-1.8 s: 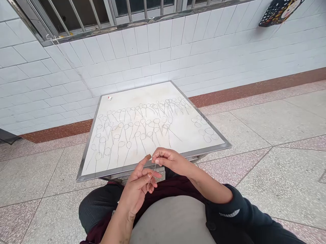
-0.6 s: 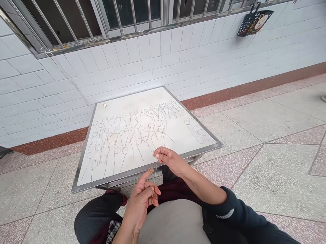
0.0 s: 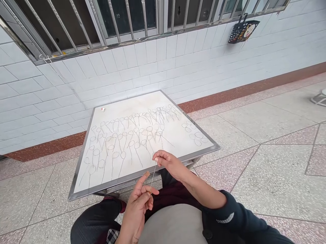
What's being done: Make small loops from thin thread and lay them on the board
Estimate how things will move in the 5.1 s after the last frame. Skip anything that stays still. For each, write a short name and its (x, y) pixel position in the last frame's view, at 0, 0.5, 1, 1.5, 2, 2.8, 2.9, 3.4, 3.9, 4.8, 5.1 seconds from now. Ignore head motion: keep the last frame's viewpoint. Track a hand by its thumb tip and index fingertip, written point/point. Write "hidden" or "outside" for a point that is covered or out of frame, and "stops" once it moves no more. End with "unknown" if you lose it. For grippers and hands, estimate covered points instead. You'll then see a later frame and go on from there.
thin thread with a small loop: (153, 175) (147, 187) (144, 189) (132, 186) (126, 185) (133, 183) (133, 183) (135, 183) (134, 188) stops
left hand: (151, 190)/(147, 173) (145, 178)/(141, 166) (146, 174)/(140, 163) (131, 166)/(125, 158) (120, 165)/(111, 161) (127, 175)/(128, 169) (127, 175)/(127, 170) (125, 176)/(127, 171) (122, 175)/(125, 170) stops
right hand: (154, 159)/(154, 159) (150, 167)/(149, 163) (145, 171)/(146, 169) (137, 200)/(139, 191) (135, 199)/(135, 195) (140, 184)/(139, 188) (140, 185)/(139, 189) (142, 184)/(140, 186) (142, 188)/(142, 191) (139, 193)/(143, 193) (138, 191)/(143, 193)

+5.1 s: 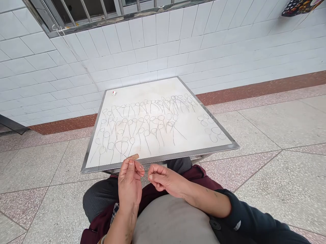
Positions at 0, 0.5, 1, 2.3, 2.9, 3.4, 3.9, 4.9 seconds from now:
thin thread with a small loop: (145, 173) (142, 173) (144, 173) (182, 132) (182, 127) stops
thin curled thread: (202, 120) (202, 120) (202, 120) (202, 120) (202, 120) (202, 118) (195, 119) (148, 161)
left hand: (133, 160)/(136, 157) (129, 161)/(131, 156) (130, 162)/(133, 156) (146, 162)/(144, 158) (147, 162)/(143, 157) unknown
right hand: (147, 177)/(152, 179) (150, 171)/(146, 173) (149, 175)/(148, 178) (188, 138)/(186, 139) (187, 133)/(186, 135) (203, 123)/(202, 123) (196, 119)/(194, 120) (155, 166)/(153, 169)

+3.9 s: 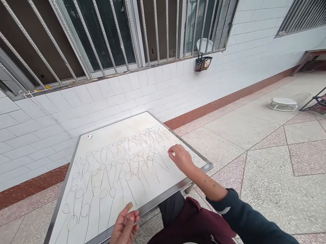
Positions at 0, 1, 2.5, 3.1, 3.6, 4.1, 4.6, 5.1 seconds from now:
thin curled thread: (170, 152) (127, 233) (128, 234) outside outside outside (127, 243) (128, 241)
left hand: (134, 211)/(130, 203) (120, 231)/(113, 215) (126, 240)/(122, 222) outside/(135, 226) outside/(110, 229) outside/(110, 233) outside/(120, 229) (125, 243)/(123, 229)
right hand: (171, 152)/(170, 152) (137, 236)/(136, 242) (132, 236)/(132, 231) (135, 227)/(133, 225) (135, 224)/(137, 217) outside/(129, 231) (131, 242)/(131, 240) (134, 239)/(131, 243)

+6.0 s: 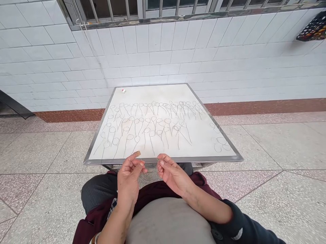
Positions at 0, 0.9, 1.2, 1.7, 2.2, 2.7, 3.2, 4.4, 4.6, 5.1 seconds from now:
thin curled thread: (151, 165) (148, 165) (154, 167) (158, 169) (157, 167) (153, 165) (149, 161) (160, 171) (160, 173) (161, 177)
left hand: (143, 161)/(139, 153) (135, 153)/(132, 145) (141, 153)/(138, 143) (155, 154)/(155, 141) (154, 153)/(151, 140) (143, 148)/(137, 135) (141, 149)/(134, 137) (158, 160)/(146, 141) (154, 160)/(148, 146) (158, 163)/(152, 150)
right hand: (161, 162)/(160, 159) (166, 161)/(167, 163) (174, 165)/(173, 166) (172, 153)/(166, 157) (162, 172)/(163, 172) (172, 156)/(167, 159) (159, 166)/(152, 163) (158, 157)/(156, 156) (161, 155)/(160, 155) (158, 160)/(157, 157)

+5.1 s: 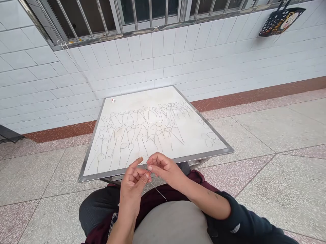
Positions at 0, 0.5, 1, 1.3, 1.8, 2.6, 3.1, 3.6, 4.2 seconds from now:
right hand: (149, 168)/(148, 164) (150, 168)/(147, 165) (150, 168)/(146, 164) (150, 168)/(148, 163) (150, 169)/(150, 166) (150, 171)/(152, 169) (154, 166)/(154, 170) (153, 180)/(153, 172) (152, 170)/(153, 170)

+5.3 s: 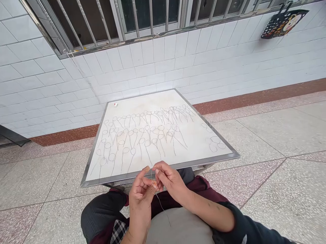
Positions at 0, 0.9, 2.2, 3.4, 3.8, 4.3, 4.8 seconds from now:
thin curled thread: (155, 190) (156, 193) (147, 183) (148, 180) (148, 177) (149, 179) (151, 180)
left hand: (155, 183)/(148, 169) (156, 185)/(145, 167) (141, 178)/(134, 164) (146, 174)/(137, 162) (146, 173)/(137, 162) (149, 175)/(142, 164) (150, 176)/(144, 165)
right hand: (155, 171)/(153, 172) (153, 172)/(149, 174) (152, 187)/(150, 188) (149, 184)/(150, 179) (148, 182)/(149, 175) (152, 180)/(149, 182) (156, 180)/(152, 184)

